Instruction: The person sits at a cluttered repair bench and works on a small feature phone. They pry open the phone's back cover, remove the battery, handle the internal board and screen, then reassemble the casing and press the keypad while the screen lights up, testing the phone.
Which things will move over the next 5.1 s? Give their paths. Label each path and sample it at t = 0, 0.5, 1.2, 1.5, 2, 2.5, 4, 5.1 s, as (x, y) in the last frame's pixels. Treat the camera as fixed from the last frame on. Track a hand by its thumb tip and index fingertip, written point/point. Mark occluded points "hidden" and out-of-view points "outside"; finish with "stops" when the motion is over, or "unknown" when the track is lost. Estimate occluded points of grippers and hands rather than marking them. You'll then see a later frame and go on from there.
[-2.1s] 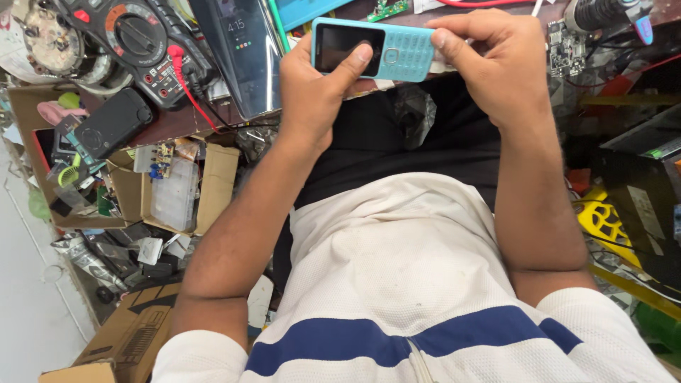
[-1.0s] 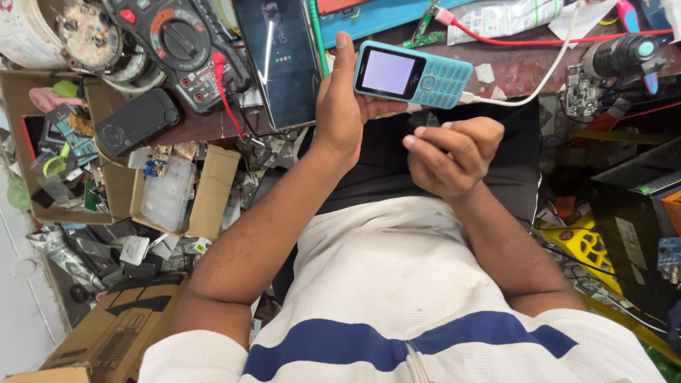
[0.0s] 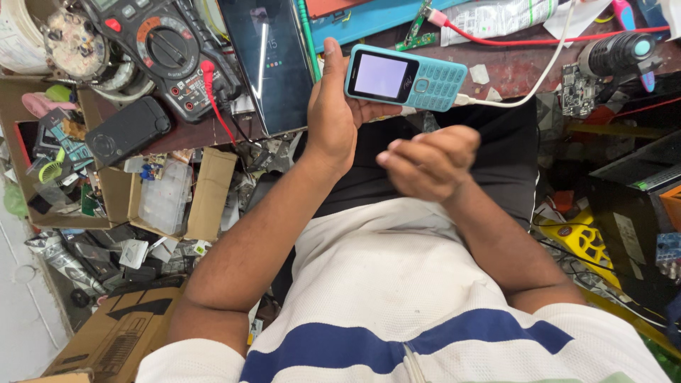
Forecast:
teal feature phone: (405, 79) (380, 64) (382, 65) (399, 55) (400, 54) (391, 48) (392, 54) (394, 56)
white charging cable: (543, 78) (569, 52) (562, 61) (546, 59) (541, 59) (526, 59) stops
left hand: (322, 44)/(383, 64) (340, 53)/(353, 45) (371, 73)/(363, 49) (386, 67)/(383, 59) (395, 68)/(395, 50) (381, 52)/(385, 42) (381, 54)/(383, 49) (384, 53)/(388, 52)
right hand: (397, 142)/(386, 155) (448, 84)/(463, 82) (449, 89)/(455, 82) (440, 91)/(450, 81) (422, 86)/(442, 77) (429, 87)/(443, 77) (433, 103)/(447, 86) (437, 102)/(448, 86)

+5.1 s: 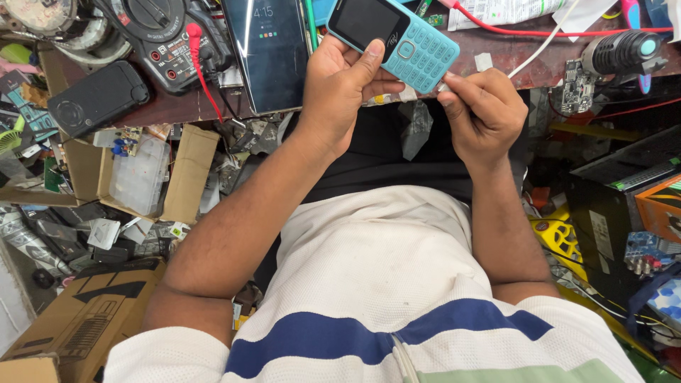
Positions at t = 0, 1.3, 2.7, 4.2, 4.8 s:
teal feature phone: (393, 38) (391, 35) (392, 34) (400, 41) (481, 89)
white charging cable: (535, 53) (537, 55) (536, 56) (554, 43) (554, 43)
left hand: (382, 35)/(386, 33) (388, 36)/(384, 23) (386, 38)/(381, 24) (397, 55)/(392, 29) (328, 62)/outside
right hand: (434, 92)/(447, 76) (426, 89)/(445, 76) (425, 86)/(443, 75) (424, 73)/(424, 46) (468, 96)/(469, 82)

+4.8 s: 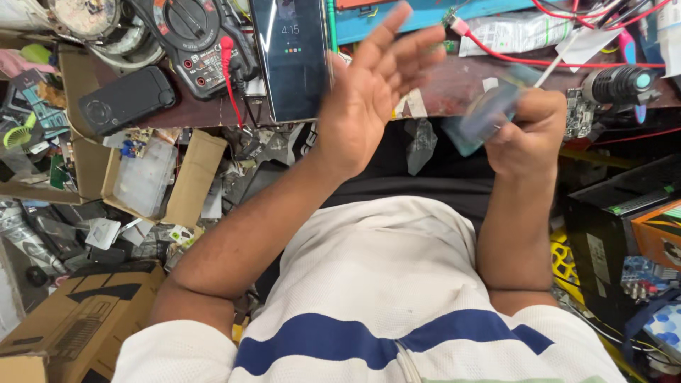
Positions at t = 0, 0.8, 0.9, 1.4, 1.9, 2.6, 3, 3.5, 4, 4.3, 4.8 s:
teal feature phone: (490, 110) (431, 68) (426, 65) (404, 49) (362, 31) (409, 84) (416, 108) (418, 110) (414, 108) (414, 108) (422, 97)
white charging cable: (552, 67) (552, 67) (552, 67) (556, 76) (544, 67) (484, 84) stops
left hand: (355, 78)/(412, 26) (427, 86)/(424, 51) (416, 81)/(418, 57) (389, 59)/(393, 41) (355, 43)/(350, 23) (392, 48)/(418, 42) (428, 72)/(441, 68) (436, 78)/(452, 91) (435, 76)/(444, 96) (430, 75)/(441, 100) (440, 82)/(444, 109)
right hand: (478, 115)/(478, 103) (451, 87)/(458, 66) (442, 96)/(455, 66) (451, 104)/(464, 90) (438, 92)/(456, 70) (410, 136)/(432, 110) (395, 171)/(402, 180) (407, 158)/(407, 184) (399, 159)/(408, 179) (401, 158)/(402, 180) (403, 162)/(405, 173)

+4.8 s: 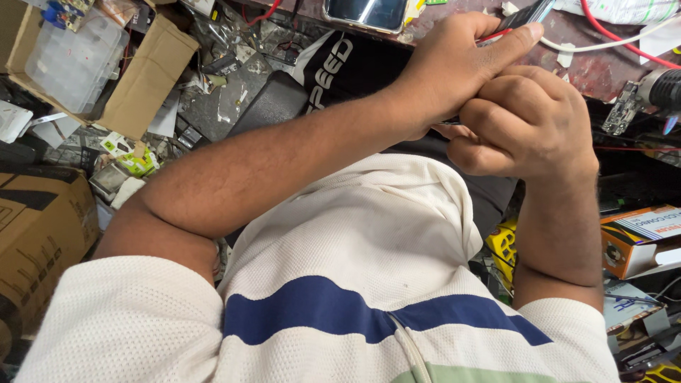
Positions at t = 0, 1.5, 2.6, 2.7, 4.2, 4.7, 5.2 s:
teal feature phone: (509, 43) (580, 70) (537, 107) (514, 126) (453, 186) (494, 143) (537, 135)
red phone battery: (496, 35) outside outside outside outside outside hidden
small phone LCD screen: hidden hidden hidden hidden (432, 207) (473, 178) (520, 178)
left hand: (539, 29)/(515, 67) (555, 146)/(610, 29) (533, 108)/(520, 117) (511, 121)/(500, 136) (472, 142)/(486, 179) (493, 65)/(541, 97) (518, 69)/(583, 109)
right hand: (454, 117)/(464, 131) (552, 128)/(629, 80) (499, 118)/(592, 107) (484, 137)/(563, 107) (489, 249)/(502, 235) unknown

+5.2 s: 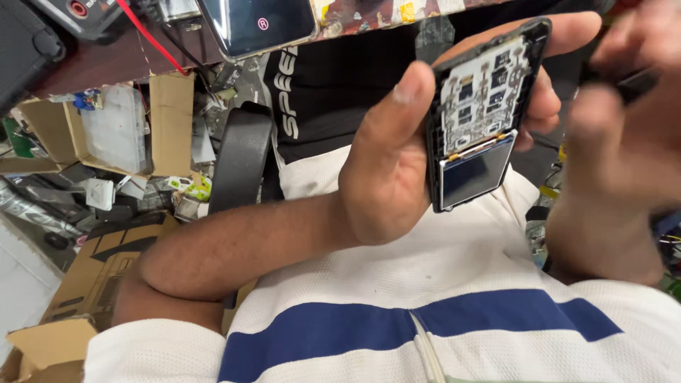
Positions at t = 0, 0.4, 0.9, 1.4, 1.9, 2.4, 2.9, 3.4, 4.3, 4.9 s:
teal feature phone: (484, 115) (448, 107) (462, 152) (494, 228) (414, 238) (408, 198) (415, 204) (408, 211) (414, 213) (413, 187)
small phone LCD screen: (476, 173) (448, 149) (454, 165) (458, 179) (462, 190) (463, 198) (460, 200) (451, 200) (450, 210) (463, 201)
left hand: (422, 56)/(549, 50) (398, 75)/(541, 41) (431, 223)/(538, 113) (462, 285)/(561, 171) (337, 340)/(478, 159) (288, 305)/(440, 107) (296, 313)/(453, 104) (285, 323)/(449, 126) (284, 326)/(449, 137) (289, 296)/(430, 87)

